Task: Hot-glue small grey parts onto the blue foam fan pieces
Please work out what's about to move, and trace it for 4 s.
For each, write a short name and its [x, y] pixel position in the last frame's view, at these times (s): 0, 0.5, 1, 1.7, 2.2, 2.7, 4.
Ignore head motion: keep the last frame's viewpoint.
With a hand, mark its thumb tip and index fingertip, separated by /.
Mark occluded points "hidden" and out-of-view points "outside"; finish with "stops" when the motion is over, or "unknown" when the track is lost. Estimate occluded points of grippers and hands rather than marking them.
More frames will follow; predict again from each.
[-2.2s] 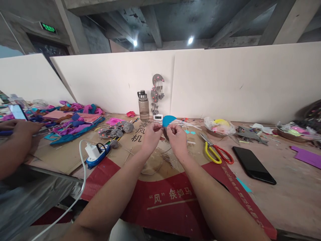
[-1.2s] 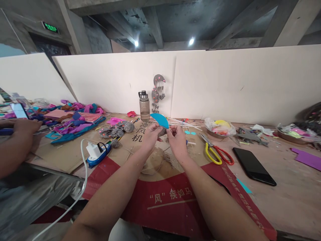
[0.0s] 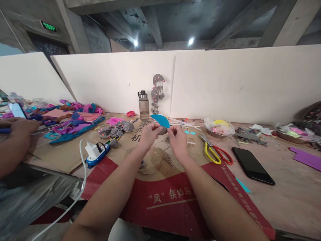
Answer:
blue foam fan piece: [161, 121] [162, 121] [157, 120] [136, 116] [135, 115] [144, 114] [160, 120]
blue hot glue gun: hidden [170, 144] [170, 144] [170, 144] [171, 144] hidden [183, 136]
left hand: [163, 127]/[162, 130] [164, 127]/[162, 129] [160, 124]/[158, 127] [141, 120]/[140, 121] [140, 119]/[139, 120] [148, 119]/[147, 121] [165, 126]/[163, 128]
right hand: [169, 129]/[170, 131] [170, 127]/[170, 130] [168, 128]/[166, 128] [151, 153]/[151, 159] [176, 141]/[179, 139] unknown

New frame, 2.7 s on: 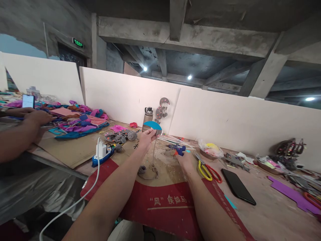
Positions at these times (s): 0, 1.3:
blue foam fan piece: [153, 126] [166, 132]
left hand: [157, 130]/[155, 132] [170, 138]/[167, 140]

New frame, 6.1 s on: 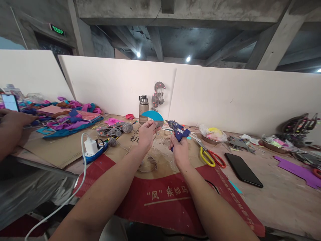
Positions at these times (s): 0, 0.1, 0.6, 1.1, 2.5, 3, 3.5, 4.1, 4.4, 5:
blue foam fan piece: [153, 116] [153, 116] [153, 117] [155, 117] [164, 121] [165, 121] [164, 121] [165, 121] [166, 121] [170, 123]
blue hot glue gun: hidden [180, 130] [179, 132] [172, 144] stops
left hand: [159, 122]/[156, 125] [159, 122]/[156, 126] [159, 123]/[156, 126] [160, 123]/[157, 125] [166, 126]/[165, 129] [167, 127]/[165, 129] [164, 128]/[163, 127] [166, 126]/[165, 128] [166, 127]/[166, 128] [174, 135]/[168, 130]

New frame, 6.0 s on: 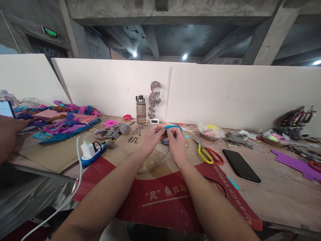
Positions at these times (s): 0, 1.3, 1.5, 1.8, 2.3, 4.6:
blue foam fan piece: [173, 127] [136, 112] [134, 113] [136, 113] [137, 113] [158, 123]
left hand: [167, 129]/[166, 130] [131, 119]/[130, 118] [129, 119]/[129, 118] [130, 119]/[130, 119] [132, 119]/[132, 118] [151, 124]/[149, 127]
right hand: [169, 130]/[168, 132] [158, 135]/[157, 140] [157, 137]/[155, 141] [169, 133]/[164, 134] [150, 152]/[155, 156] unknown

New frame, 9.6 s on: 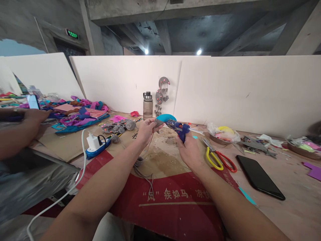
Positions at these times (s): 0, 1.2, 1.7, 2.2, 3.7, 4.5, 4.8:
blue foam fan piece: [166, 118] [169, 122] [165, 121] [168, 120] [180, 126] [181, 130] [179, 126]
blue hot glue gun: [180, 129] [180, 131] [181, 129] [185, 137] [189, 146] hidden hidden
left hand: [159, 122]/[158, 122] [164, 125]/[164, 125] [161, 125]/[162, 125] [161, 123]/[160, 122] [170, 129]/[172, 126] [173, 133]/[176, 132] [171, 130]/[172, 128]
right hand: [179, 136]/[180, 129] [178, 137]/[179, 132] [179, 136]/[181, 130] [182, 142]/[186, 144] [168, 140]/[175, 133] [173, 137]/[173, 139] [173, 135]/[177, 138]

